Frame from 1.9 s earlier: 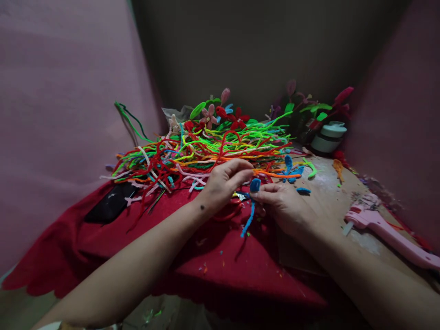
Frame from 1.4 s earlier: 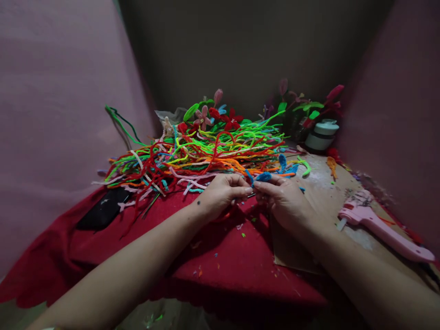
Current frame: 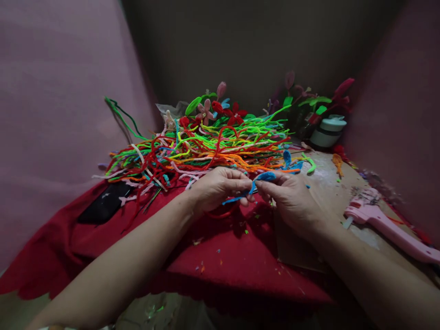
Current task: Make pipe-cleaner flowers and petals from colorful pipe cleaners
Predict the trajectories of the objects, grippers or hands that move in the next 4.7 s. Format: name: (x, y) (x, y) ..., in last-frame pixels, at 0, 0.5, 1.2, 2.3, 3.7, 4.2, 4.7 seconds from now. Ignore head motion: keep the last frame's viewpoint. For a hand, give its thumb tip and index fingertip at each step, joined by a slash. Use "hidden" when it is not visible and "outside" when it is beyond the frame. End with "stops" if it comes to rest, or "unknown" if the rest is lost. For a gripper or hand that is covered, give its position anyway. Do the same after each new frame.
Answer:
left hand: (255, 184)/(252, 190) (253, 190)/(250, 197) (254, 181)/(256, 203) (251, 193)/(244, 206) (252, 187)/(249, 194) (259, 178)/(256, 186) (254, 179)/(255, 184)
right hand: (256, 182)/(264, 192) (253, 185)/(258, 192) (259, 184)/(258, 189) (253, 187)/(257, 192) (252, 183)/(255, 188) (248, 190)/(256, 197) (247, 193)/(254, 201)

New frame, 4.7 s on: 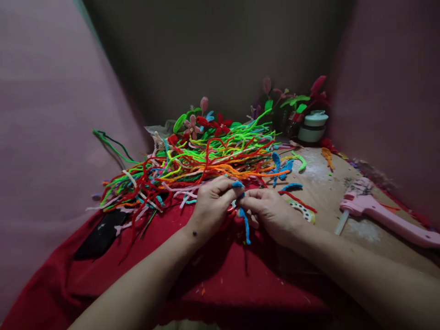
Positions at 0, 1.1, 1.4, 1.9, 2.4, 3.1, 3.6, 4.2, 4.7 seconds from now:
blue pipe-cleaner petal with stem: (241, 196) (292, 167) (295, 168) (292, 166) (292, 175) stops
blue pipe-cleaner petal: (292, 187) (292, 187) (294, 174) (284, 174) hidden hidden hidden hidden hidden
blue pipe-cleaner petal: (276, 161) (276, 161) (276, 161) (277, 160) (278, 160) (277, 157) (290, 163) hidden hidden
left hand: (243, 188)/(245, 194) (295, 182)/(285, 185) (289, 178)/(282, 182) (296, 161)/(286, 169) (285, 171)/(277, 174) (283, 162)/(274, 169) (291, 167)/(288, 167) (255, 165)/(242, 183) (211, 177)/(213, 180)

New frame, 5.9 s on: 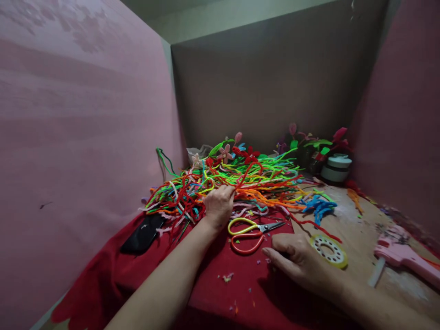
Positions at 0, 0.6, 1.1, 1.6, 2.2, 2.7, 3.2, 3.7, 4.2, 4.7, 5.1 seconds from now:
long red pipe cleaner: (244, 175) (233, 189) (241, 196) (247, 202) (263, 210) (280, 217) (294, 209) (293, 217) (287, 246) (307, 259) (307, 250)
left hand: (234, 193)/(234, 194) (212, 194)/(214, 196) (225, 209)/(226, 211) (231, 215)/(232, 218) (243, 220)/(243, 220) (238, 223)/(237, 225) (230, 214)/(227, 223) (243, 213)/(242, 221) (292, 208)/(281, 217) (280, 206)/(273, 211) (254, 232)/(254, 227)
right hand: (265, 250)/(285, 265) (267, 253)/(283, 270) (267, 248)/(275, 267) (266, 250)/(279, 266) (276, 216)/(269, 221) (295, 200)/(295, 204) (296, 199)/(300, 207) (297, 202)/(297, 207) (286, 219)/(289, 222) (280, 222)/(287, 232) (282, 213)/(285, 217)

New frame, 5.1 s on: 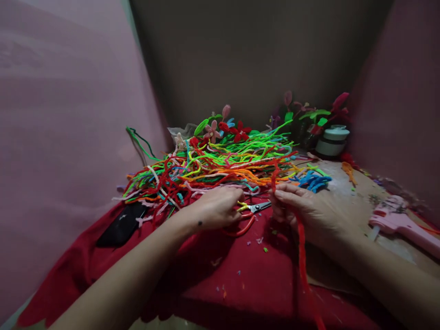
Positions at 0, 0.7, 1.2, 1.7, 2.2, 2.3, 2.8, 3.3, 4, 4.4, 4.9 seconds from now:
long red pipe cleaner: (300, 229) (312, 235) (288, 230) (249, 204) (249, 201) (249, 201) (251, 203) (254, 202) (257, 186) (280, 168) (242, 197)
red and yellow scissors: (249, 212) (245, 190) (250, 200) (256, 203) (261, 204) (260, 205) (265, 206) (267, 207) (257, 191) (208, 173) (245, 191)
left hand: (243, 214)/(244, 209) (235, 201)/(246, 187) (237, 207)/(250, 193) (248, 211)/(257, 196) (258, 222)/(265, 213) (255, 223)/(261, 217) (265, 226)/(266, 222) (265, 223)/(271, 220) (265, 207)/(260, 207) (232, 169)/(226, 166) (269, 202)/(265, 190)
right hand: (274, 193)/(277, 196) (279, 188)/(281, 192) (281, 187)/(286, 183) (279, 190)/(280, 185) (278, 192)/(279, 189) (277, 192)/(279, 190) (275, 195)/(275, 192) (274, 196)/(275, 193) (266, 203)/(269, 209) (283, 186)/(289, 185) (267, 200)/(269, 204)

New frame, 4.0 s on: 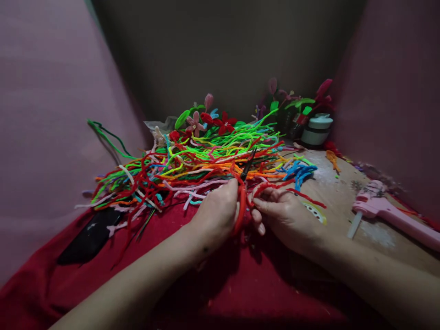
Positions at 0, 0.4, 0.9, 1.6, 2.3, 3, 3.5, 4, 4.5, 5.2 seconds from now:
long red pipe cleaner: (241, 181) (264, 160) (224, 195) (245, 213) (264, 247) (266, 240) (263, 240) (265, 243) (263, 244) (264, 250)
red and yellow scissors: (243, 186) (187, 169) (229, 187) (235, 189) (236, 186) (240, 195) (239, 199) (240, 200) stops
left hand: (250, 203)/(245, 204) (212, 164)/(206, 161) (253, 199)/(249, 184) (261, 208)/(251, 191) (257, 212)/(251, 194) (232, 210)/(241, 191) (226, 210)/(232, 198) (228, 209)/(234, 196) (228, 210)/(235, 198) (227, 211)/(232, 207)
right hand: (251, 199)/(254, 205) (267, 180)/(273, 178) (251, 196)/(253, 200) (256, 196)/(255, 196) (257, 190)/(257, 190) (265, 180)/(266, 182) (267, 177)/(266, 179) (266, 178)/(263, 180) (267, 179)/(267, 181) (268, 179)/(270, 181)

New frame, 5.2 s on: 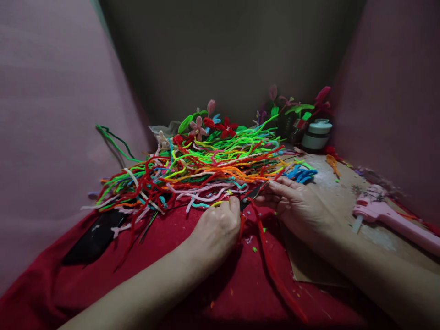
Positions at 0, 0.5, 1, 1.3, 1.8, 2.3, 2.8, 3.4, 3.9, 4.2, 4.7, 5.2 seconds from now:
long red pipe cleaner: (265, 252) (262, 252) (264, 252) (274, 253) (258, 253) (258, 252) (258, 253) (265, 250) (259, 254) (276, 250) (271, 214) (251, 194)
red and yellow scissors: (243, 204) (244, 204) (230, 190) (233, 194) (237, 195) (242, 204) (242, 206) (231, 193) (224, 196) (217, 201) stops
left hand: (229, 214)/(234, 210) (229, 213)/(235, 209) (230, 202)/(233, 187) (258, 208)/(248, 195) (241, 210)/(247, 194) (232, 218)/(242, 195) (234, 217)/(243, 197) (223, 204)/(228, 194) (223, 195)/(224, 190) (252, 194)/(255, 207) (273, 222)/(268, 233) (250, 208)/(249, 219)
right hand: (269, 183)/(271, 184) (267, 185)/(266, 186) (267, 184)/(269, 186) (262, 190)/(263, 192) (261, 191)/(262, 193) (263, 192)/(262, 191) (261, 195)/(261, 196) (266, 187)/(270, 187) (270, 188)/(275, 187) (266, 186)/(267, 185) (282, 167)/(295, 175) (286, 146)/(283, 144)

